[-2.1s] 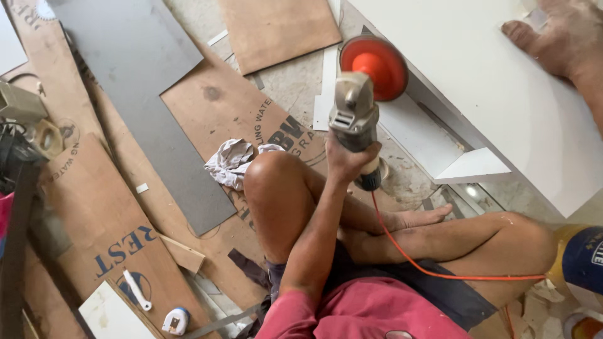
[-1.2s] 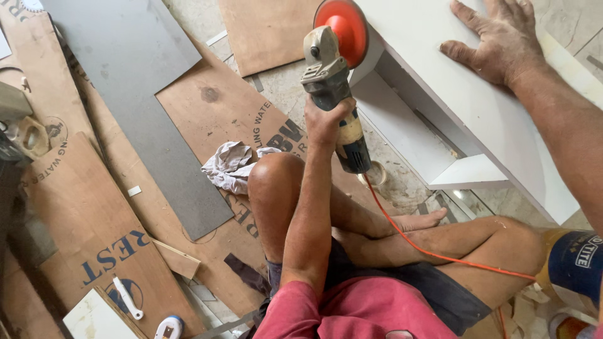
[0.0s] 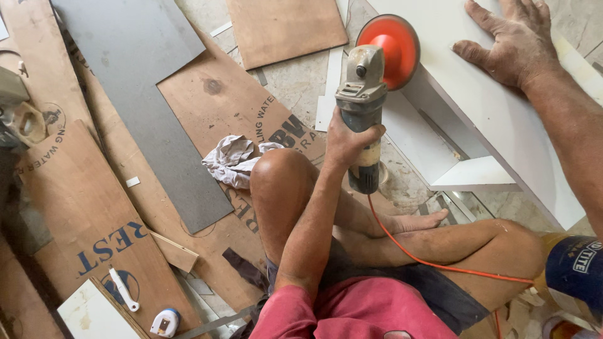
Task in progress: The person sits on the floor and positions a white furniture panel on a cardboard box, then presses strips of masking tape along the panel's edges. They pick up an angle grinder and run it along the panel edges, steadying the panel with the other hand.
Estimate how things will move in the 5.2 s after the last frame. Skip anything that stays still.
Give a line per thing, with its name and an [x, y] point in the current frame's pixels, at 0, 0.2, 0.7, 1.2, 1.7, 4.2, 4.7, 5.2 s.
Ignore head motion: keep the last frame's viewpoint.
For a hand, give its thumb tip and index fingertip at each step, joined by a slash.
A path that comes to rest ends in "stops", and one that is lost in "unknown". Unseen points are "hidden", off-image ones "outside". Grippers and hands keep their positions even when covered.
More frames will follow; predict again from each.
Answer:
angle grinder with orange disc: [366, 102] [369, 107] [385, 125] [400, 140] [364, 107] [462, 222] [407, 154] [345, 133]
white open-front cabinet: [476, 99] [475, 99] [473, 101] [472, 100] [480, 99] hidden hidden [497, 122]
left hand: [380, 128]/[359, 104] [383, 136]/[362, 111] [396, 158]/[372, 127] [403, 182]/[383, 148] [382, 141]/[362, 116] [436, 251]/[438, 205] [410, 199]/[391, 163] [366, 170]/[341, 145]

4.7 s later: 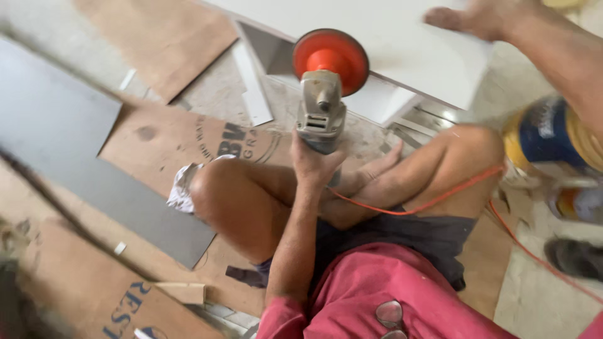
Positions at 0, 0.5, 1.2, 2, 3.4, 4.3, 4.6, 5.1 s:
angle grinder with orange disc: [322, 105] [260, 115] [292, 84] [381, 117] [229, 96] [240, 60] [257, 62] [300, 78]
white open-front cabinet: hidden [371, 35] [382, 27] [379, 32] [350, 21] [363, 20] [363, 22] [369, 25]
left hand: [345, 144]/[315, 120] [294, 138]/[265, 127] [315, 118]/[286, 100] [380, 159]/[348, 119] [260, 110]/[238, 105] [263, 77]/[244, 67] [283, 86]/[259, 74] [321, 113]/[290, 91]

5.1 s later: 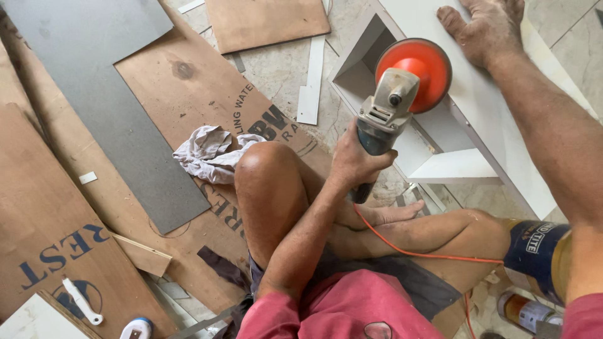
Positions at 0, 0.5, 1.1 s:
angle grinder with orange disc: [388, 113] [427, 162] [393, 147]
left hand: [393, 155]/[368, 118] [415, 204]/[400, 158] [387, 192]/[370, 152]
right hand: [441, 14]/[460, 1] [427, 25]/[447, 30] [505, 101]/[525, 67]

